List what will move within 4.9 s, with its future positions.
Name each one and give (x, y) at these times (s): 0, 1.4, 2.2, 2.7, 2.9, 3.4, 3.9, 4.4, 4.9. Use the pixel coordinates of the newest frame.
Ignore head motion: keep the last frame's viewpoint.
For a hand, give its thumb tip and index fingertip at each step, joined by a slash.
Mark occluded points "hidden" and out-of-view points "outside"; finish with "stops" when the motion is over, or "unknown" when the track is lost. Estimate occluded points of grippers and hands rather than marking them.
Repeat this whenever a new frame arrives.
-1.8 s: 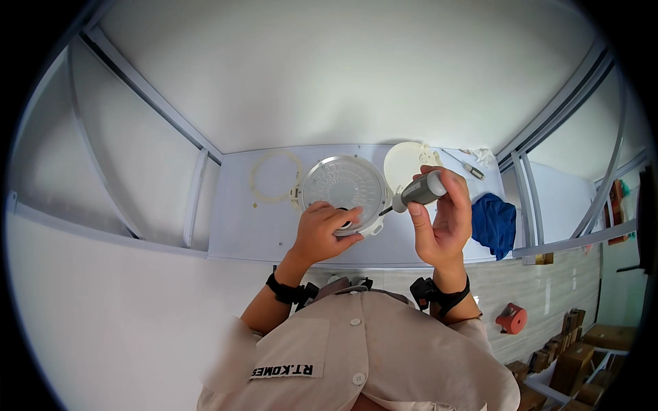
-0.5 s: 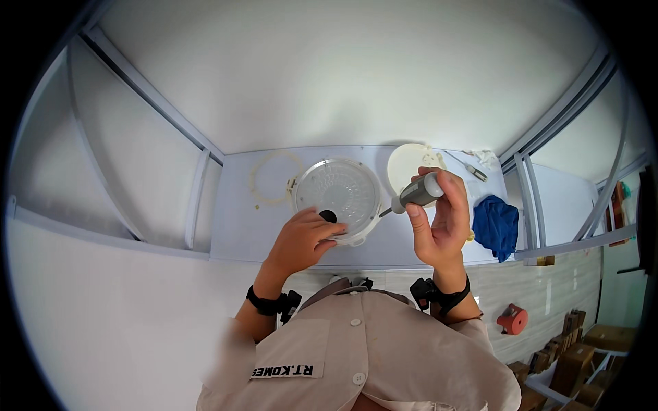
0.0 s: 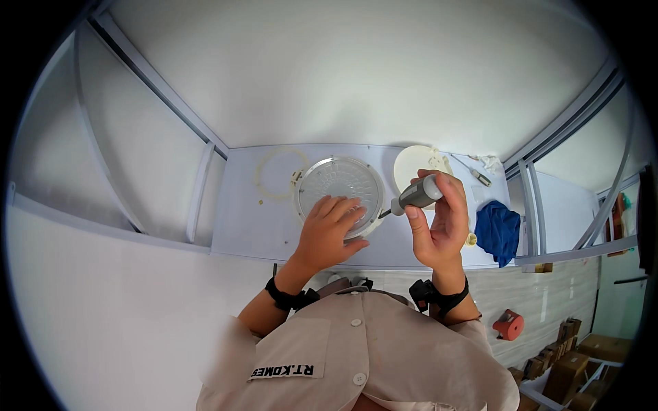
grey-handled screwdriver with black shaft: (413, 196) (388, 217) (390, 219) (376, 211) (368, 213) (366, 209) (380, 213) (377, 222) (378, 221)
left hand: (363, 243)/(363, 212) (359, 246)/(365, 234) (365, 239)/(362, 234) stops
right hand: (407, 207)/(432, 174) (381, 230)/(393, 195) (369, 232)/(393, 196) (365, 224)/(379, 186) (354, 222)/(364, 184) (354, 226)/(361, 190) (371, 224)/(370, 195) (368, 229)/(363, 204) (375, 223)/(372, 196)

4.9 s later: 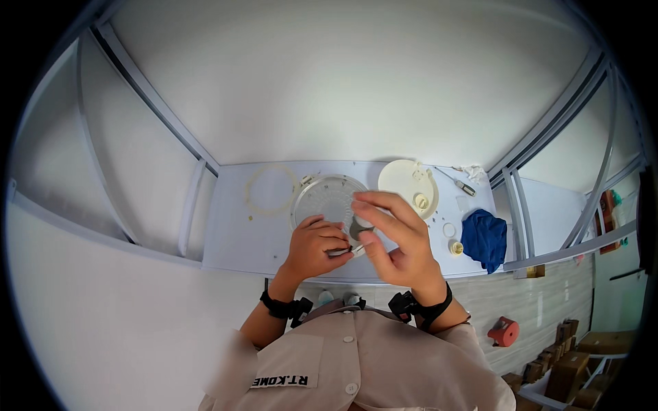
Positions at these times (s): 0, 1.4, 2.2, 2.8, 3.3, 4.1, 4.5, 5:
grey-handled screwdriver with black shaft: (360, 228) (365, 227) (365, 224) (354, 233) (362, 226) (358, 223) (368, 220) (416, 212)
right hand: (358, 231)/(354, 204) (363, 235)/(360, 211) (361, 232)/(363, 204) (354, 242)/(349, 211) (357, 237)/(359, 200) (353, 237)/(359, 190) (363, 232)/(373, 192) (412, 220)/(441, 180)

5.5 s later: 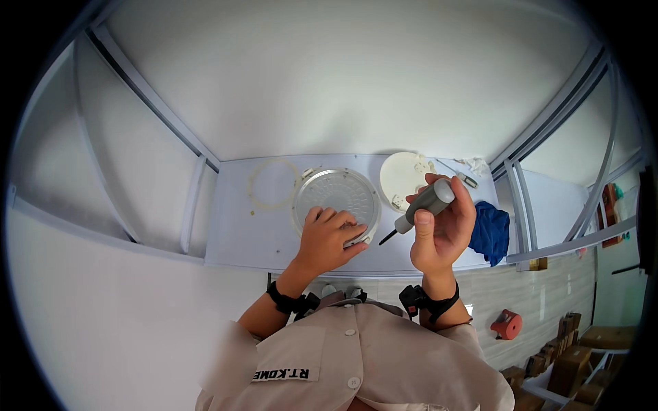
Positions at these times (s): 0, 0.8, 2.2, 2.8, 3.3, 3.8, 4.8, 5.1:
grey-handled screwdriver with black shaft: (423, 207) (412, 200) (383, 208) (388, 207) (372, 205) (368, 205) (371, 214) (368, 214)
round embossed metal lid plate: (336, 207) (322, 216) stops
white rice cooker body: (336, 211) (322, 218) stops
left hand: (364, 247)/(363, 230) (312, 253)/(323, 253) (354, 242)/(351, 234) stops
right hand: (415, 213)/(446, 176) (403, 208)/(430, 173) (363, 218)/(394, 184) (367, 214)/(404, 183) (350, 214)/(384, 181) (360, 219)/(361, 186) (359, 231)/(370, 204) (363, 220)/(368, 196)

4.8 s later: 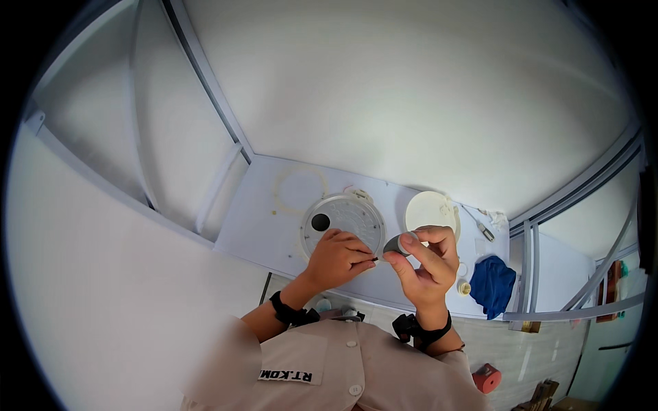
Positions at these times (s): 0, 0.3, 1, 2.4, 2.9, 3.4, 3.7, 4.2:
grey-handled screwdriver with black shaft: (397, 248) (395, 248) (391, 242) (392, 240) (394, 236) (403, 230) (407, 233) (394, 227)
right hand: (381, 261)/(399, 238) (388, 252)/(401, 231) (385, 247)/(391, 229) (383, 249)/(398, 219) (398, 239)/(400, 217) (398, 238)/(409, 207) (405, 240)/(419, 204) (389, 241)/(400, 203)

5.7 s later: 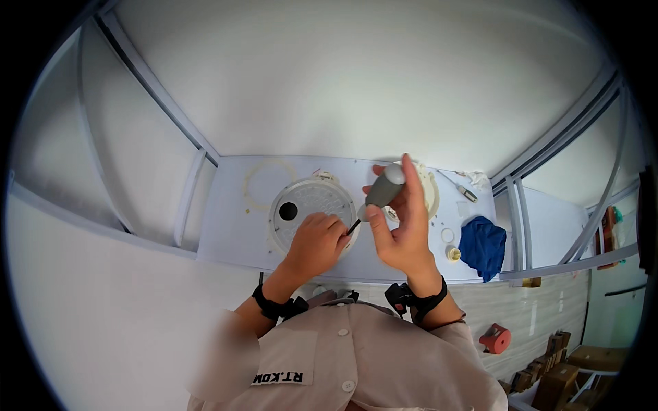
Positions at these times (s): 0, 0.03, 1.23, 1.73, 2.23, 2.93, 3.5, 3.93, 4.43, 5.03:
grey-handled screwdriver with black shaft: (381, 192) (392, 190) (368, 222) (368, 219) (378, 221) (369, 225) (346, 215) (367, 217) (440, 214) (435, 208)
round embossed metal lid plate: (315, 218) (315, 218) (317, 221) (316, 219) (321, 219) (315, 220) (293, 211) (309, 208) (391, 200) (392, 199)
left hand: (346, 239)/(342, 235) (346, 239)/(342, 235) (278, 219)/(273, 211) (277, 217)/(273, 209) (286, 217)/(278, 206) (281, 219)/(275, 205) (261, 212)/(253, 198) (280, 210)/(269, 189) (365, 209)/(350, 178) (363, 198)/(355, 187)
right hand: (377, 208)/(408, 154) (383, 207)/(418, 154) (349, 223)/(362, 215) (353, 219)/(363, 219) (362, 221)/(368, 216) (353, 227)/(358, 211) (330, 217)/(335, 201) (351, 217)/(357, 200) (425, 213)/(429, 198) (424, 208)/(425, 197)

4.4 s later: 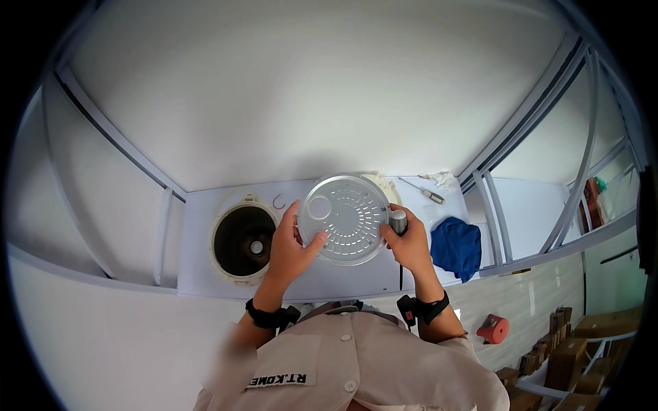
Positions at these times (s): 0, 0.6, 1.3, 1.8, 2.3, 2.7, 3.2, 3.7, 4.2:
round embossed metal lid plate: (344, 220) (350, 216) (336, 205) (348, 200) (357, 196) (342, 205) (354, 212) (358, 211) (360, 210)
left hand: (319, 233)/(301, 204) (320, 219)/(312, 209) (314, 209)/(304, 199) (331, 206)/(325, 191) (338, 206)/(334, 191) (320, 210)/(310, 205) (330, 216)/(316, 212) (335, 217)/(315, 214) (333, 223)/(319, 218)

